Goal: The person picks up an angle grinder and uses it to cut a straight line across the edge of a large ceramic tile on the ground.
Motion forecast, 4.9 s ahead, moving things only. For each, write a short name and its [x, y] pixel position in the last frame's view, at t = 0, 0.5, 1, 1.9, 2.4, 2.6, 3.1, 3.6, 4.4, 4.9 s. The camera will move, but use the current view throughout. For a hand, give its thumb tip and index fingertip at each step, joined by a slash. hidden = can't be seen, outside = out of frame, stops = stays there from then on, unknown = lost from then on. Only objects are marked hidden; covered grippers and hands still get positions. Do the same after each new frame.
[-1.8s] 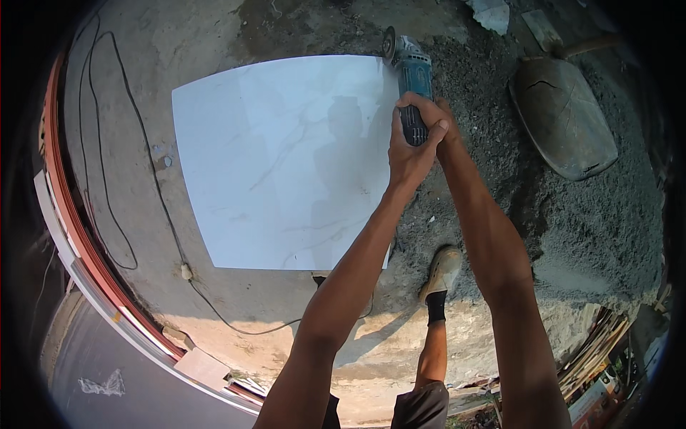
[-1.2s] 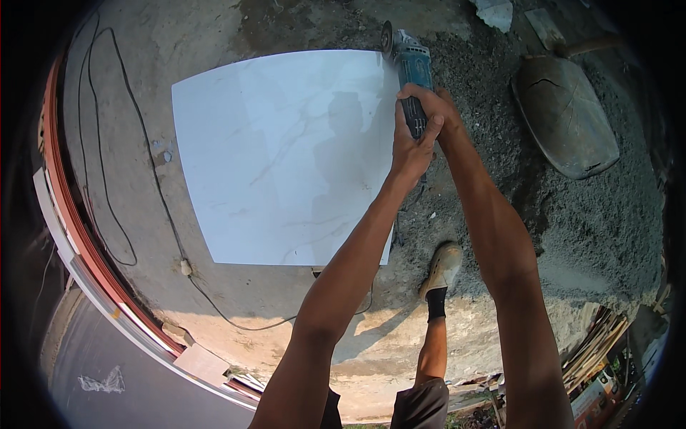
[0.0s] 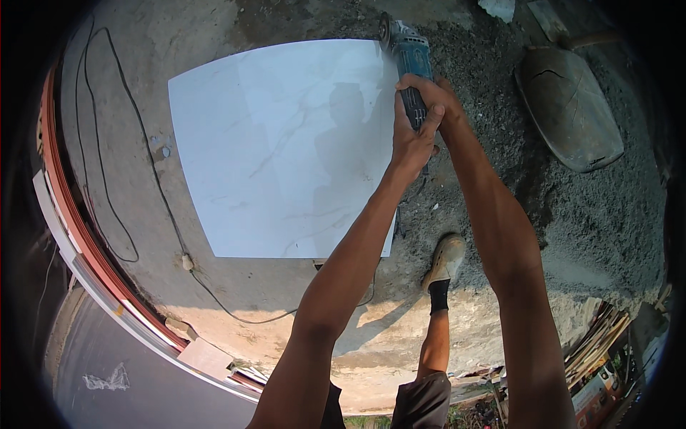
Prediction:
blue angle grinder: [415, 64] [415, 72] [415, 87] [412, 118] [412, 136] [412, 146] [411, 166] [407, 187] [407, 220] [403, 237]
left hand: [442, 105]/[411, 91] [442, 113]/[413, 100] [441, 129]/[415, 113] [436, 164]/[407, 143] [432, 181]/[408, 159] [433, 191]/[405, 168] [428, 212]/[401, 188] [425, 233]/[398, 208] [419, 264]/[393, 239] [415, 279]/[391, 255]
right hand: [404, 86]/[416, 90] [403, 92]/[420, 98] [403, 108]/[420, 112] [403, 139]/[412, 145] [402, 156]/[412, 159] [401, 167]/[412, 167] [400, 187]/[410, 186] [399, 205]/[406, 204] [398, 239]/[402, 238] [395, 255]/[400, 251]

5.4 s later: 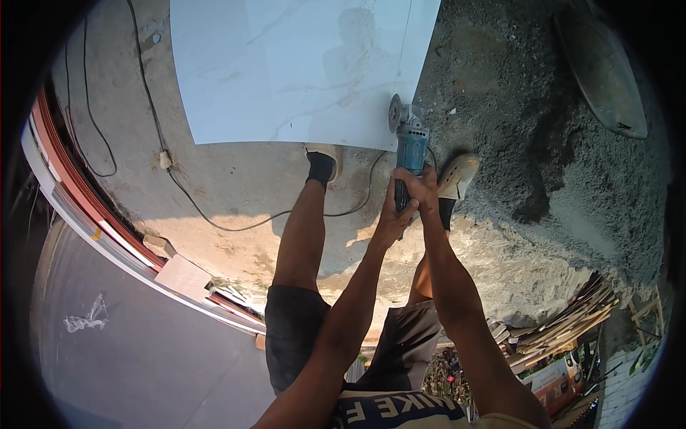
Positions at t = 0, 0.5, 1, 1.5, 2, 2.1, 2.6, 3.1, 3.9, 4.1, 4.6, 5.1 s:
blue angle grinder: [412, 153] [405, 172] [395, 195] [401, 198] [398, 194] [397, 193] [397, 189] [400, 181] [408, 162] [405, 156] [410, 147] [413, 137]
left hand: [417, 200]/[392, 171] [409, 217]/[388, 189] [399, 235]/[386, 213] [412, 207]/[395, 196] [406, 201]/[399, 197] [406, 201]/[399, 196] [406, 198]/[399, 193] [409, 191]/[403, 185] [418, 173]/[411, 170] [415, 167]/[408, 164] [420, 158]/[412, 153] [425, 148]/[417, 142]
right hand: [398, 170]/[404, 168] [393, 188]/[398, 184] [384, 210]/[390, 205] [390, 216]/[396, 207] [388, 210]/[393, 204] [388, 210]/[393, 203] [388, 206]/[393, 200] [390, 199]/[397, 193] [398, 182]/[404, 174] [395, 176]/[404, 170] [399, 166]/[409, 162] [404, 156]/[410, 153]

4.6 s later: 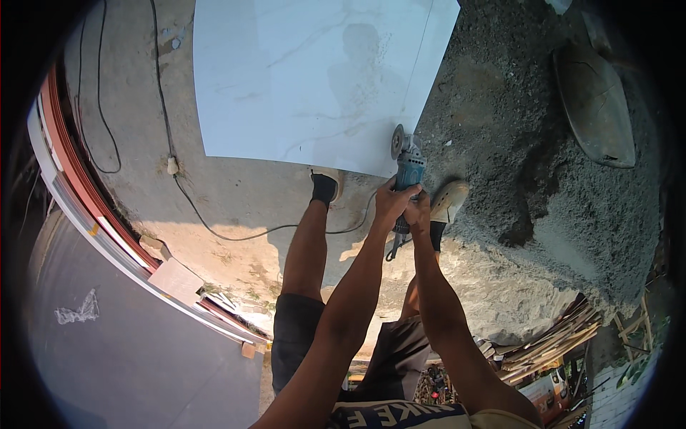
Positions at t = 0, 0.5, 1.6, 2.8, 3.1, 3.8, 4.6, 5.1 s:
blue angle grinder: [409, 176] [413, 167] [419, 153] [427, 135] [428, 127] [435, 115] [439, 98] [447, 82]
left hand: [418, 187]/[411, 181] [423, 178]/[416, 172] [429, 166]/[421, 162] [436, 149]/[428, 146] [440, 141]/[431, 139] [445, 128]/[438, 125] [451, 112]/[442, 111] [458, 96]/[449, 96]
right hand: [398, 192]/[407, 189] [403, 184]/[409, 181] [409, 171]/[415, 170] [416, 155]/[420, 155] [418, 148]/[423, 147] [424, 134]/[427, 136] [429, 117]/[432, 120] [436, 101]/[440, 107]

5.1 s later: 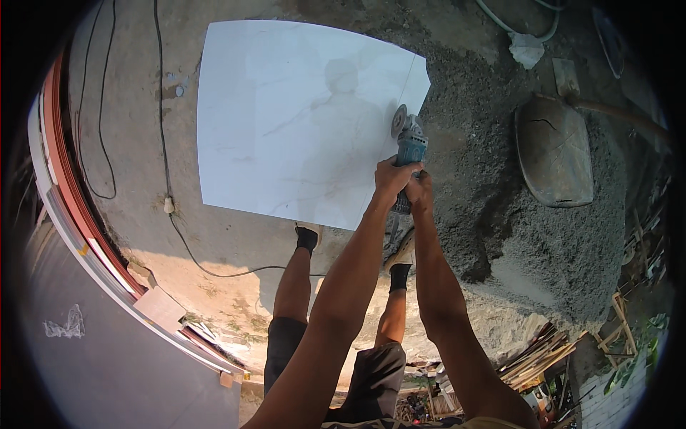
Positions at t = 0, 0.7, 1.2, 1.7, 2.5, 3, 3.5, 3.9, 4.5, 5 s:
blue angle grinder: [412, 151] [419, 134] [422, 122] [430, 107] [433, 97] [436, 81] [434, 80] [432, 81] [432, 83] [432, 87]
left hand: [419, 166]/[412, 164] [429, 149]/[422, 148] [431, 137]/[423, 137] [438, 121]/[427, 123] [444, 110]/[429, 113] [448, 93]/[433, 99] [447, 94]/[434, 99] [443, 95]/[433, 100] [442, 96]/[429, 101] [442, 100]/[428, 106]
right hand: [401, 170]/[405, 171] [411, 153]/[411, 154] [413, 139]/[414, 143] [420, 122]/[422, 127] [425, 112]/[428, 118] [429, 95]/[428, 103] [427, 96]/[428, 102] [426, 97]/[426, 105] [424, 99]/[424, 105] [423, 103]/[424, 109]

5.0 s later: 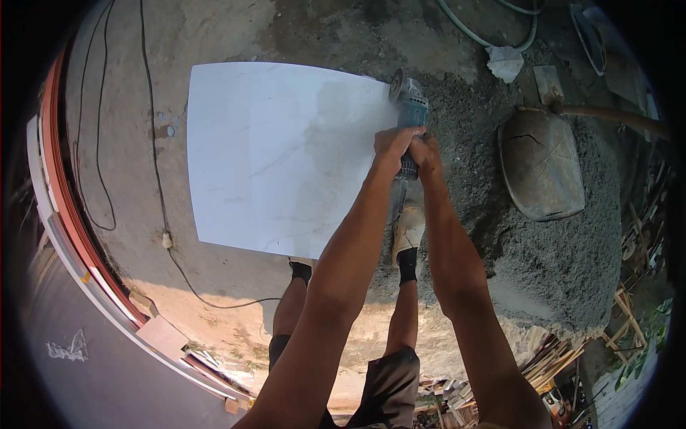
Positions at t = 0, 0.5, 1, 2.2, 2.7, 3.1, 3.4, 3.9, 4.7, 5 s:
blue angle grinder: [413, 116] [411, 123] [410, 131] [408, 145] [403, 153] [402, 162] [402, 166] [399, 169] [394, 171] [392, 177]
left hand: [422, 129]/[410, 136] [420, 136]/[410, 142] [421, 142]/[411, 149] [415, 161]/[407, 163] [411, 169]/[404, 170] [409, 177]/[404, 178] [408, 181]/[402, 182] [401, 185]/[395, 186] [403, 183]/[396, 184] [397, 185]/[391, 185]
right hand: [405, 133]/[406, 138] [403, 140]/[406, 141] [404, 146]/[406, 149] [398, 164]/[399, 165] [395, 171]/[399, 172] [393, 178]/[398, 178] [393, 182]/[396, 184] [387, 187]/[391, 188] stops

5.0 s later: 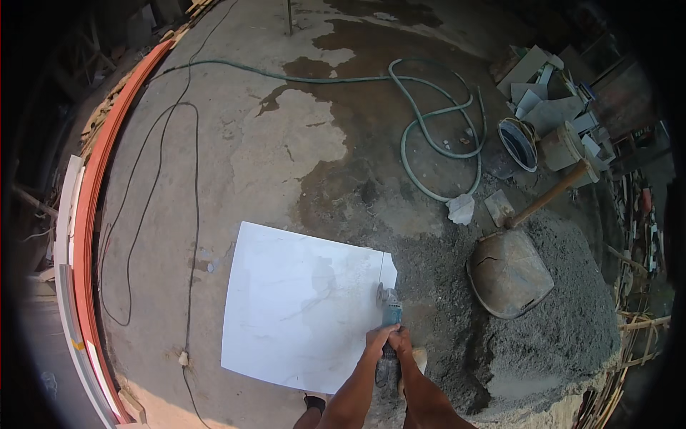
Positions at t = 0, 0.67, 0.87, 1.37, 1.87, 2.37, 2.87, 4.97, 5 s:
blue angle grinder: [391, 317] [396, 315] [393, 319] [391, 329] [392, 328] [389, 334] [390, 337] [386, 353] [385, 353]
left hand: [396, 321]/[391, 323] [401, 326]/[397, 328] [399, 330]/[395, 331] [397, 339]/[394, 339] [397, 340]/[393, 340] [395, 345]/[391, 345] [395, 348]/[392, 347] [392, 363]/[389, 362] [392, 363]/[388, 362]
right hand: [386, 326]/[388, 325] [391, 329]/[393, 330] [389, 333]/[392, 333] [387, 341]/[390, 342] [386, 341]/[388, 340] [384, 346]/[386, 344] [384, 349]/[386, 348] [380, 363]/[383, 362] [380, 363]/[382, 362]

